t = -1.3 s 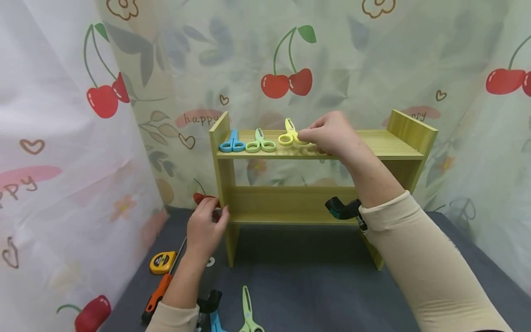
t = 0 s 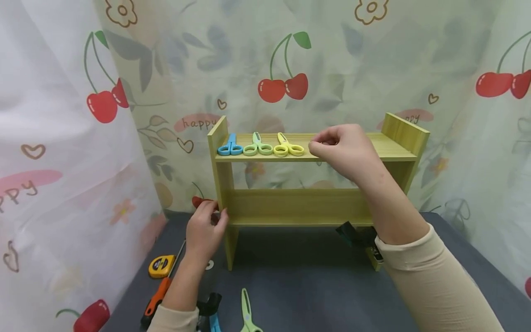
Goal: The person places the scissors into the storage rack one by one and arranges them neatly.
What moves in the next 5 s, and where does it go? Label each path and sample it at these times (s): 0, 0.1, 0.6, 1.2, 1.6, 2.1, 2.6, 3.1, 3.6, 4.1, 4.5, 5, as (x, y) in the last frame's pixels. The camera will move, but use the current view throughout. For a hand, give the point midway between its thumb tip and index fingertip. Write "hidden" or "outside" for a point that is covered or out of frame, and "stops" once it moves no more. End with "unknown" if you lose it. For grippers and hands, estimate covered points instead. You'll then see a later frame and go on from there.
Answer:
right hand: (310, 149) (314, 151) (325, 170) (339, 202) (337, 223) (327, 238) (312, 249) (294, 264) (273, 285) (259, 305) (258, 321) (261, 325)

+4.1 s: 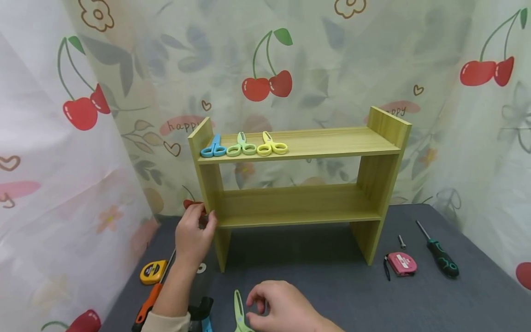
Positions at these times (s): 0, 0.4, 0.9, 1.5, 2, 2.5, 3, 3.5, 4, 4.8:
light green scissors: (241, 321) (241, 321) (240, 321) (244, 320) (245, 313) (255, 299) (273, 286) (298, 267) (323, 245) (353, 195)
right hand: (249, 306) (249, 323) (253, 327) (261, 323) (264, 316) (275, 304) (293, 293) (317, 279) (341, 259) (369, 210)

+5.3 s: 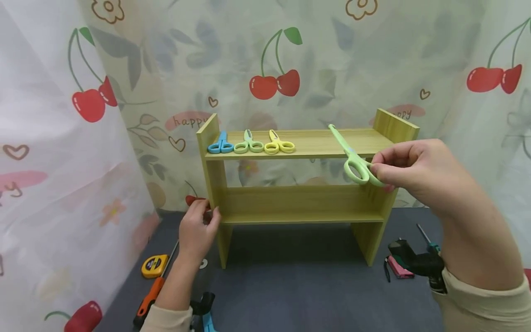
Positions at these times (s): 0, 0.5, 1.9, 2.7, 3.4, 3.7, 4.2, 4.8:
light green scissors: (353, 158) (339, 131) (308, 142) stops
right hand: (370, 171) (353, 142) (319, 139) (331, 149) (341, 192) (346, 209) (341, 229) (303, 242)

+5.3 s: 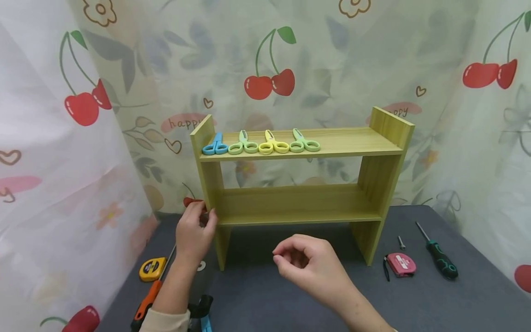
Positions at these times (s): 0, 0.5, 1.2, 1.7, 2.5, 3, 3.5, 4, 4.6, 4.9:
blue scissors: (206, 325) (206, 325) (206, 325) (206, 325) (206, 325) (209, 323) (211, 325) (234, 325) (271, 324) (282, 316)
right hand: (275, 257) (259, 272) (230, 304) (228, 325) outside (239, 331) (246, 324) (268, 321) (289, 313) (299, 305)

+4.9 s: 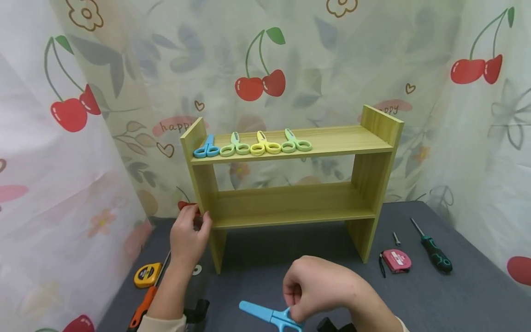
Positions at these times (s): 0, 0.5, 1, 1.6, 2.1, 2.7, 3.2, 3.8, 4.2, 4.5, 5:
blue scissors: (277, 318) (292, 293) (315, 266) (339, 237) (349, 216) (357, 186) (354, 151) (335, 131) (327, 129) (323, 133) (320, 138)
right hand: (295, 306) (313, 287) (336, 270) (360, 249) (368, 227) (375, 198) (368, 164) (346, 140) (336, 137) stops

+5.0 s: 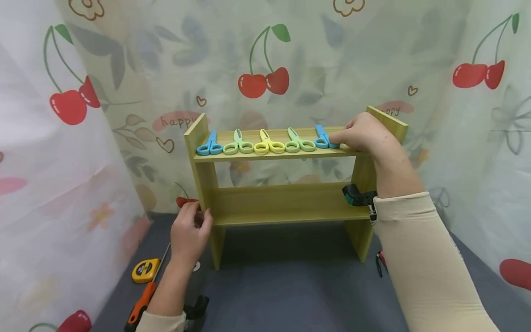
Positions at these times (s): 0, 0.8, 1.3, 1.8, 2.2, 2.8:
right hand: (339, 141) (339, 141) (342, 136) (362, 161) (374, 197) unknown

